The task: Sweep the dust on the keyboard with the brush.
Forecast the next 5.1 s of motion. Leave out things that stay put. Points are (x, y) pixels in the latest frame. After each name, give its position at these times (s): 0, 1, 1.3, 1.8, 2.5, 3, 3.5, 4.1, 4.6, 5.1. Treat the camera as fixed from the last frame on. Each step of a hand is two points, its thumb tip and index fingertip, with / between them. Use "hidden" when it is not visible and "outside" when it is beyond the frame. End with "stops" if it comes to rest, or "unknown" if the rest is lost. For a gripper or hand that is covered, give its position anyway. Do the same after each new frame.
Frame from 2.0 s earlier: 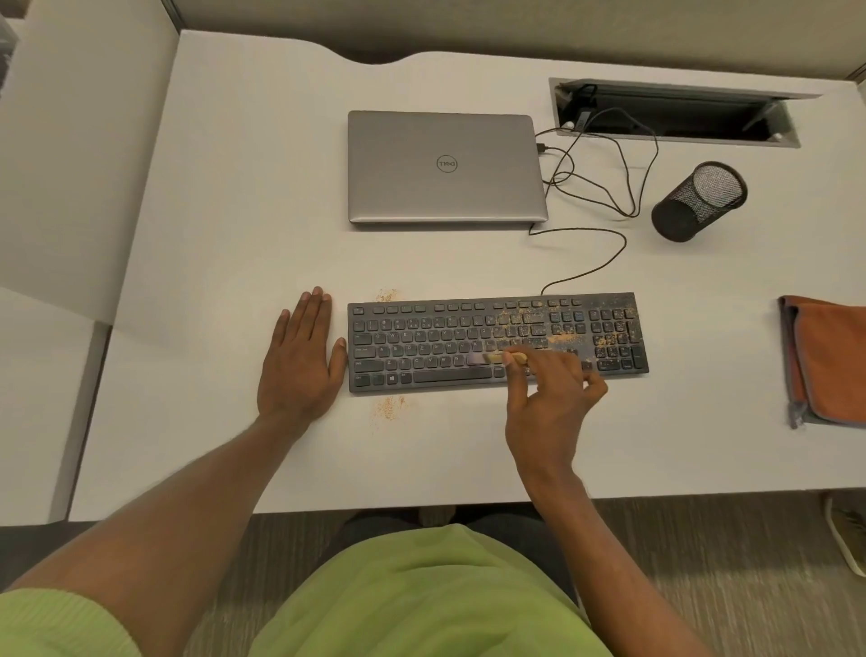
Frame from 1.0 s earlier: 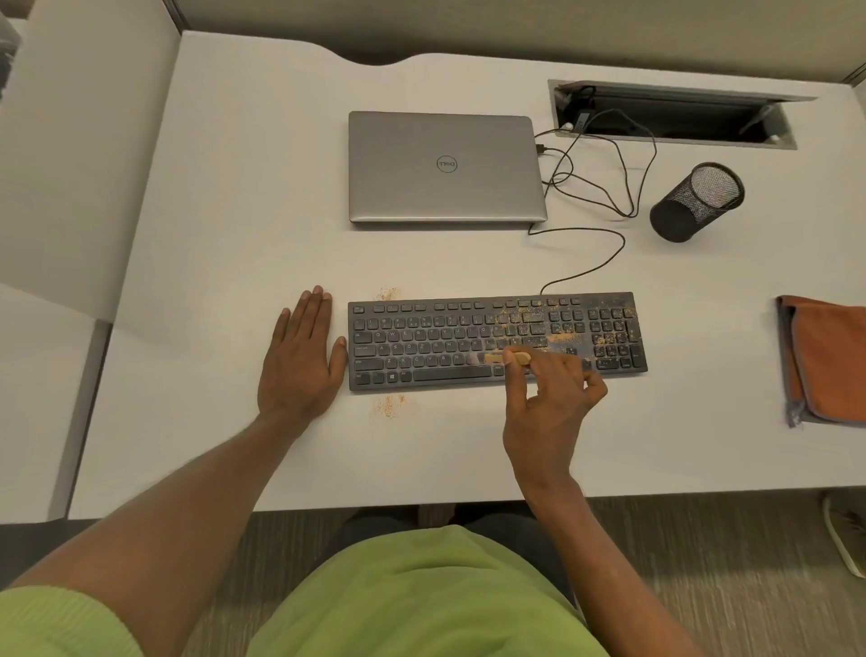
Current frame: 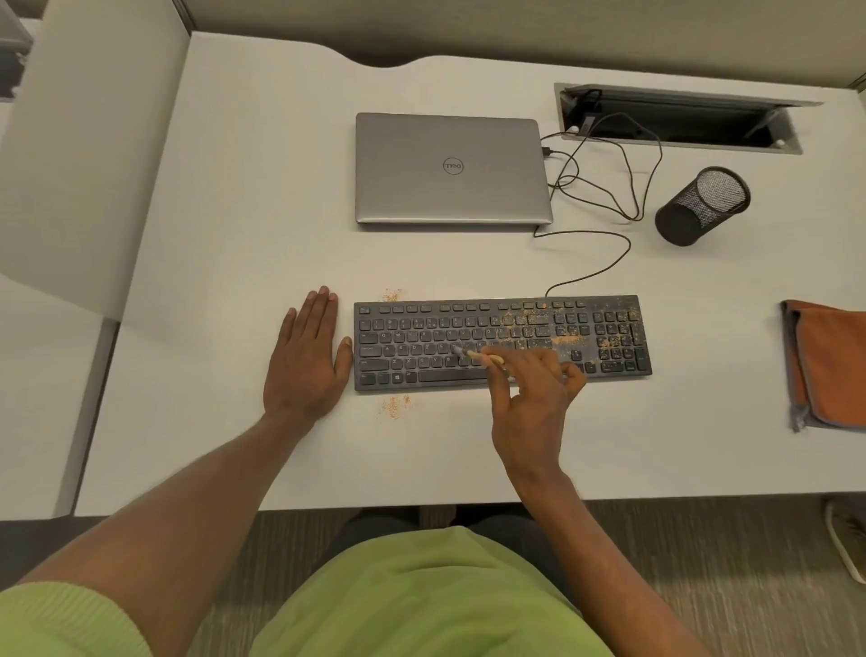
small wooden-handled brush: (479, 356) (482, 367) (528, 364) (556, 364) (516, 333) (511, 342) (515, 345) (515, 303) (537, 300) (528, 282)
right hand: (486, 359)/(484, 352) (490, 370)/(482, 363) (538, 370)/(533, 359) (563, 369)/(559, 359) (522, 338)/(524, 328) (521, 342)/(520, 336) (525, 346)/(524, 339) (529, 302)/(524, 298) (552, 297)/(544, 293) (539, 273)/(534, 271)

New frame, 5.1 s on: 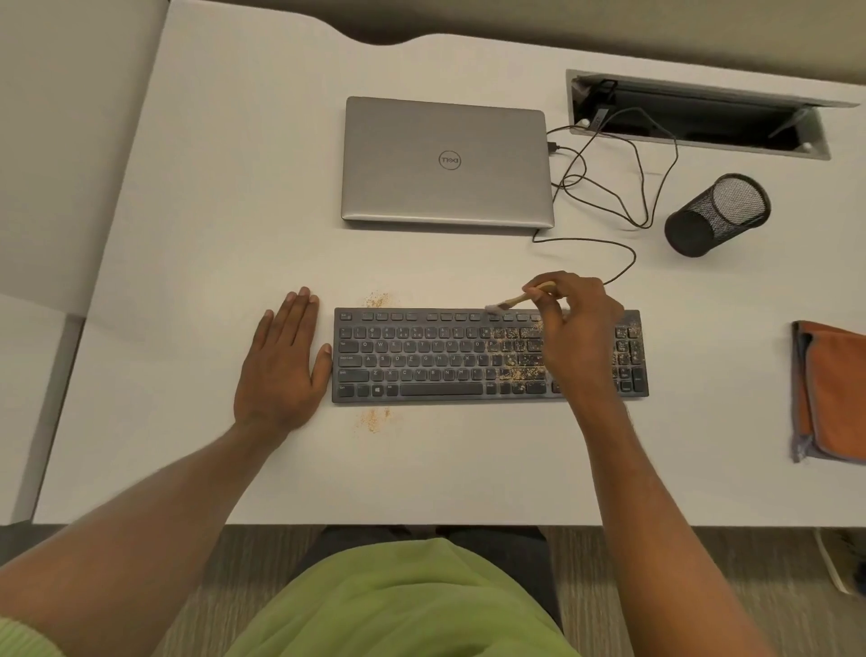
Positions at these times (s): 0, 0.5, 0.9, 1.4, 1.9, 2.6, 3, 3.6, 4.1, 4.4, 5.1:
small wooden-handled brush: (521, 298) (536, 304) (524, 314) (527, 327) (541, 325) (513, 316) (516, 317) (514, 341) (508, 353) (507, 343) (526, 333)
right hand: (533, 288)/(527, 286) (547, 296)/(541, 294) (542, 307)/(534, 308) (545, 319)/(534, 324) (563, 315)/(549, 327) (533, 310)/(525, 314) (534, 314)/(529, 315) (527, 333)/(520, 336) (522, 345)/(514, 348) (516, 341)/(514, 335) (535, 331)/(528, 325)

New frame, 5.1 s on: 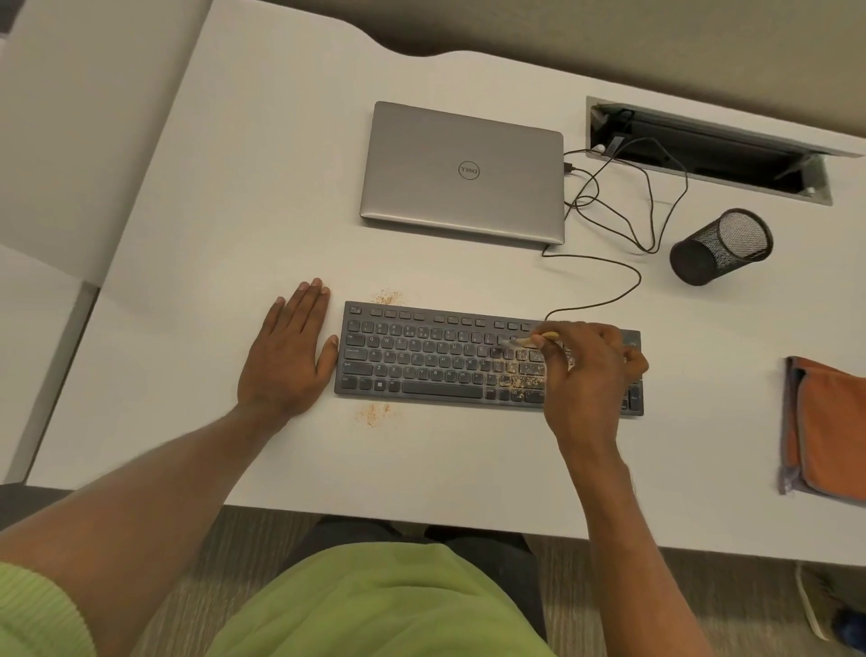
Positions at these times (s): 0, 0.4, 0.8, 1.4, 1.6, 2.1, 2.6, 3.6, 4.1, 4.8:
small wooden-handled brush: (530, 340) (542, 346) (529, 343) (552, 341) (542, 331) (538, 342) (531, 345) (524, 361) (527, 367) (499, 355)
right hand: (540, 339)/(534, 333) (554, 344)/(545, 335) (541, 337)/(533, 332) (566, 337)/(560, 331) (558, 324)/(553, 325) (550, 339)/(548, 338) (545, 346)/(541, 343) (536, 360)/(531, 358) (539, 361)/(531, 361) (508, 358)/(502, 349)

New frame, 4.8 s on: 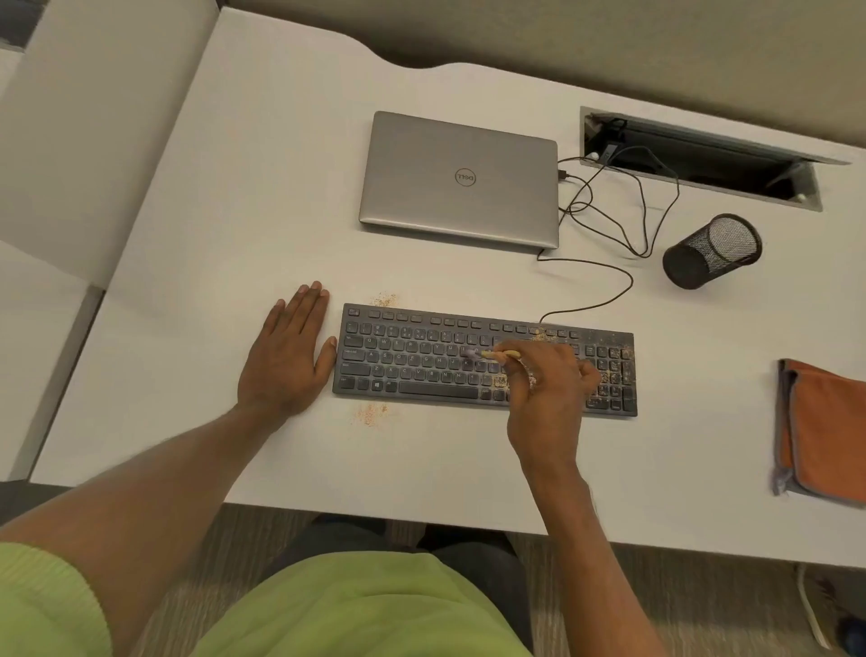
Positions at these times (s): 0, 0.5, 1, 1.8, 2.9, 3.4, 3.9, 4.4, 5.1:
small wooden-handled brush: (492, 355) (498, 352) (518, 354) (500, 346) (518, 351) (497, 374) (496, 380) (509, 381) (524, 373)
right hand: (502, 357)/(495, 349) (507, 355)/(501, 344) (531, 357)/(526, 344) (511, 348)/(505, 339) (529, 350)/(524, 342) (509, 374)/(509, 368) (504, 384)/(505, 374) (515, 385)/(511, 373) (535, 378)/(530, 367)

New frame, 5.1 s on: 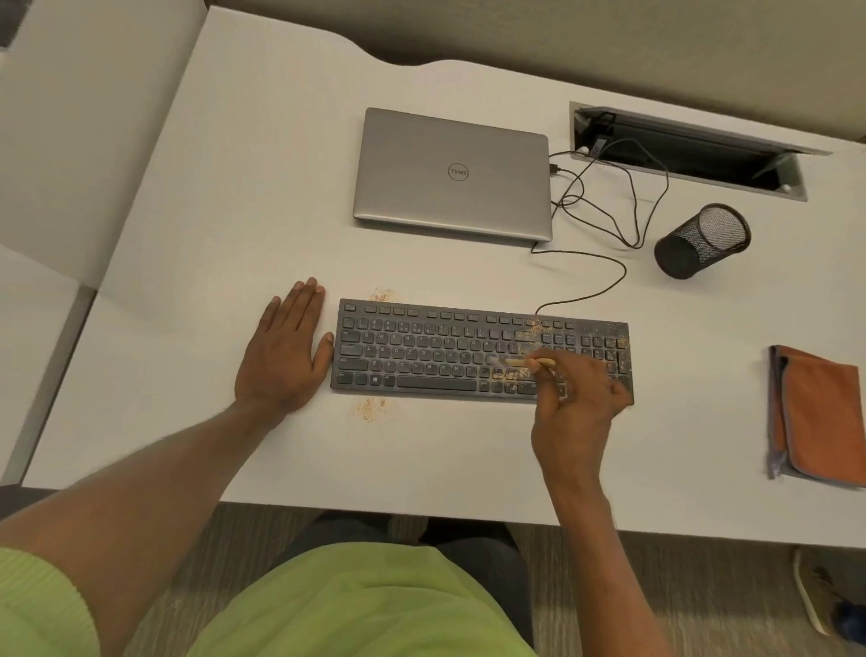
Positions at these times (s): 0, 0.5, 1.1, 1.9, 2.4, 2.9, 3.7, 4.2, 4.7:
small wooden-handled brush: (522, 362) (508, 379) (504, 381) (494, 390) (536, 380) (535, 374) (515, 384) (511, 395) (511, 407)
right hand: (533, 367)/(528, 355) (519, 378)/(519, 376) (515, 390)/(518, 384) (502, 398)/(502, 387) (545, 389)/(540, 376) (544, 376)/(541, 367) (524, 387)/(526, 384) (521, 401)/(524, 394) (523, 411)/(525, 408)

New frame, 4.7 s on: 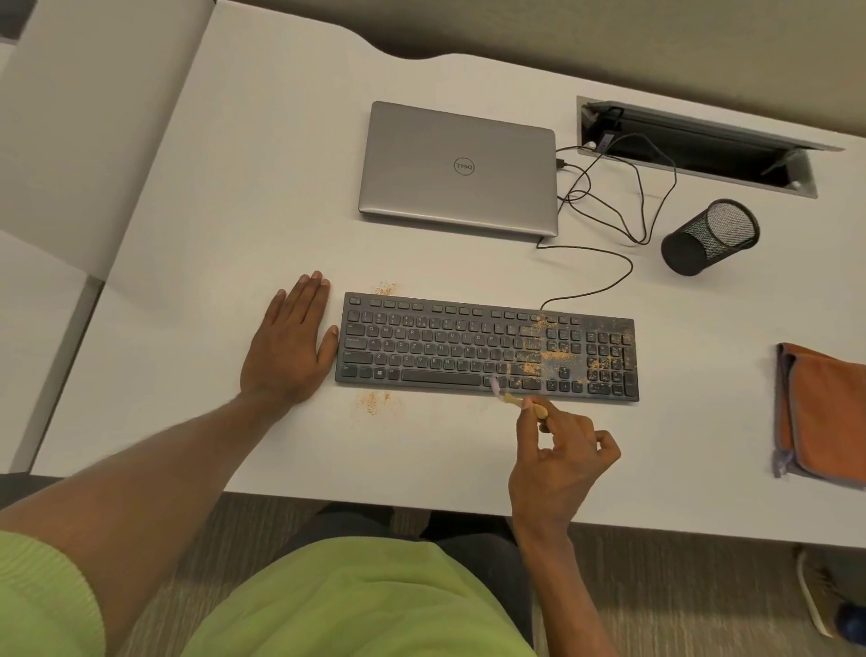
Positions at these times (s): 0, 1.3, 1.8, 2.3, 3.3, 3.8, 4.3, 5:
small wooden-handled brush: (516, 401) (510, 404) (514, 383) (547, 364) (531, 365) (540, 370) (543, 366) (531, 384)
right hand: (527, 406)/(530, 402) (518, 424)/(512, 407) (526, 392)/(522, 382) (559, 369)/(558, 360) (541, 364)/(543, 360) (550, 371)/(551, 367) (551, 371)/(551, 364) (540, 388)/(544, 383)

